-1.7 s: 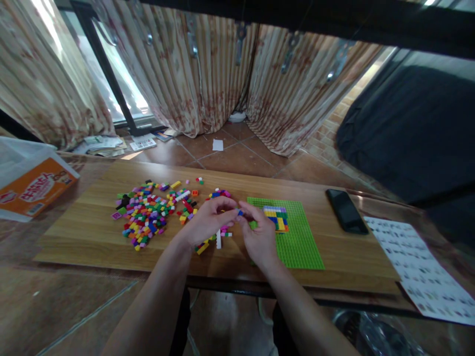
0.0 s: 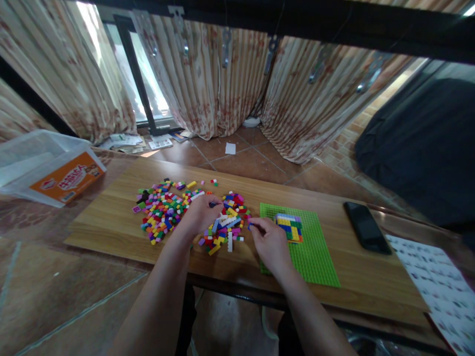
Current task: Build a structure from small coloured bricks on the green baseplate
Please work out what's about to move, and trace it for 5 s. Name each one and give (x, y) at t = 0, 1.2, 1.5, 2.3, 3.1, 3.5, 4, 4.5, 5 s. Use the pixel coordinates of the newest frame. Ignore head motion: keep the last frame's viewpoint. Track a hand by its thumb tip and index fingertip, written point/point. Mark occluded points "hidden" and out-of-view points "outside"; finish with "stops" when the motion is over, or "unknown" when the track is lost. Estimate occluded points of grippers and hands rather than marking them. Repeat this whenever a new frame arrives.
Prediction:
small blue and purple brick piece: (250, 226) hidden hidden hidden (256, 224) (259, 225) (259, 225) (260, 222) (253, 218)
left hand: (223, 207)/(225, 212) (225, 199)/(224, 198) (230, 202)/(225, 195) (233, 202)/(231, 195) (262, 222)/(255, 221) (269, 222)/(260, 225) (265, 223)/(259, 226) (259, 214)/(258, 220) (260, 215)/(263, 220)
right hand: (252, 226)/(245, 223) (248, 227)/(241, 226) (250, 228)/(243, 226) (251, 226)/(244, 225) (259, 216)/(256, 216) (262, 216)/(258, 218) (262, 217)/(259, 219) (264, 214)/(260, 216) (266, 215)/(260, 217)

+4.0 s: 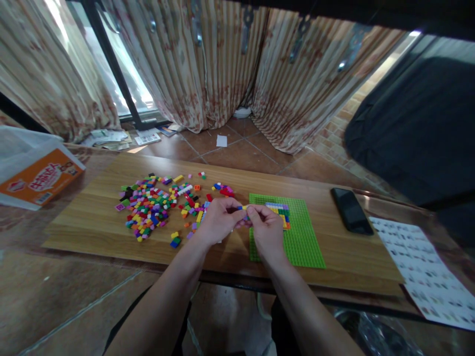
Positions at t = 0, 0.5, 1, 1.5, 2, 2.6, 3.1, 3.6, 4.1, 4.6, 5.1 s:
small blue and purple brick piece: (246, 216) (246, 212) (240, 209) (238, 209) (232, 208) (229, 209) (227, 208) hidden hidden hidden hidden
left hand: (251, 213)/(245, 216) (245, 204)/(245, 211) (246, 206)/(250, 211) (246, 205)/(248, 211) (238, 202)/(241, 207) (237, 204)/(240, 211) (234, 201)/(238, 208) (209, 199)/(212, 205) (201, 198)/(208, 205) (208, 211)/(209, 212) (198, 202)/(202, 203)
right hand: (248, 207)/(245, 209) (250, 204)/(246, 207) (252, 205)/(248, 208) (252, 204)/(247, 208) (254, 200)/(249, 202) (239, 203)/(239, 207) (243, 202)/(243, 209) (227, 209)/(227, 208) (225, 209)/(220, 207) (228, 211)/(223, 211) (221, 216)/(213, 213)

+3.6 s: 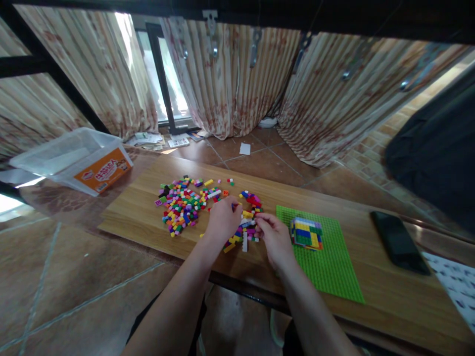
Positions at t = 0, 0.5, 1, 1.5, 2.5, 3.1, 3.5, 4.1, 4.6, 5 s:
white brick: hidden hidden hidden hidden (234, 201) (272, 207) (298, 220) (297, 223) stops
white brick: hidden hidden hidden hidden hidden (327, 208) (334, 238) (321, 237) stops
left hand: (238, 205)/(240, 210) (231, 203)/(236, 210) (236, 217)/(237, 217) (227, 206)/(230, 207) (234, 204)/(230, 207) (271, 212)/(269, 211) (297, 224)/(294, 224) stops
right hand: (257, 217)/(255, 216) (256, 217)/(249, 214) (257, 220)/(251, 218) (249, 223)/(241, 219) (241, 212)/(239, 213) (329, 215)/(322, 213) (341, 241)/(335, 240) (321, 242)/(319, 241) (322, 240)/(318, 237) (323, 238)/(317, 236)

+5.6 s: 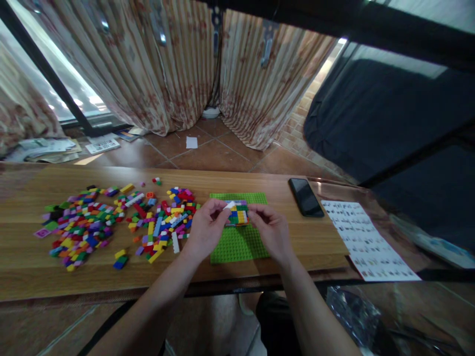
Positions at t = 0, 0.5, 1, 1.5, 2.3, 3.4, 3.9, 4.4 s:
white brick: (246, 211) (239, 212) (232, 214) (233, 217) (244, 216) (235, 222) stops
left hand: (232, 210)/(229, 211) (239, 214)/(241, 215) (242, 221)/(241, 225) (241, 225)/(241, 229) (226, 214)/(226, 214) (221, 211)/(225, 211) (221, 209)/(228, 211) (212, 209)/(219, 211)
right hand: (249, 212)/(247, 208) (240, 217)/(241, 207) (239, 216)/(240, 215) (242, 218)/(237, 219) (247, 212)/(246, 216) (254, 206)/(253, 215) (251, 203)/(243, 212) (225, 216)/(228, 202)

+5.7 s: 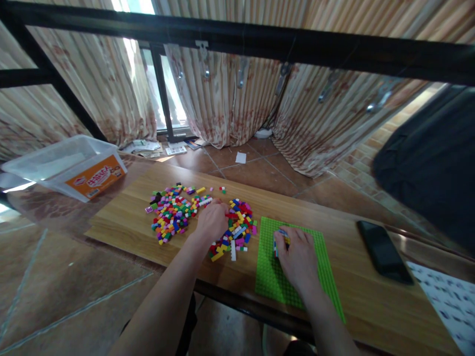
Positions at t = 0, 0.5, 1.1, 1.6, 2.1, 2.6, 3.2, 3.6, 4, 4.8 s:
long red brick: hidden (273, 220) (290, 227) (287, 227) (282, 232) (278, 231) (280, 235) stops
left hand: (223, 217)/(228, 219) (266, 221)/(266, 230) (284, 221)/(280, 235) (275, 222)/(280, 226) (272, 226)/(279, 227) (274, 225)/(283, 228) (279, 226)/(283, 235) stops
right hand: (277, 232)/(278, 231) (302, 227)/(294, 220) (299, 232)/(292, 228) (295, 232)/(290, 232) (281, 240)/(279, 236) (278, 243)/(275, 239) (282, 241)/(275, 239) stops

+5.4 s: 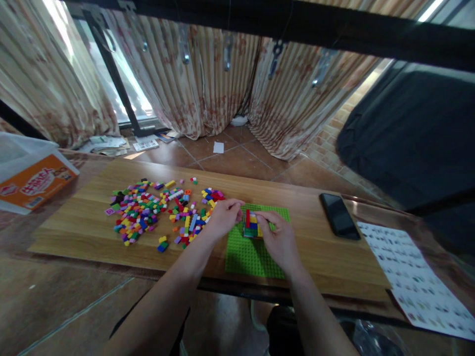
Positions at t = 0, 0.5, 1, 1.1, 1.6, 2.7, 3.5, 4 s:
long red brick: hidden hidden hidden hidden hidden (257, 209) (247, 216) (248, 218)
left hand: (239, 205)/(248, 206) (217, 198)/(222, 197) (209, 203)/(216, 201) (209, 202)/(215, 202) (213, 204)/(213, 205) (259, 217)/(260, 211) (244, 208)/(252, 209) (249, 209)/(254, 213)
right hand: (259, 217)/(251, 216) (260, 216)/(254, 215) (257, 217)/(252, 217) (257, 217)/(252, 217) (256, 218)/(251, 218) (254, 221)/(256, 202) (250, 228)/(250, 208) (250, 229)/(249, 208)

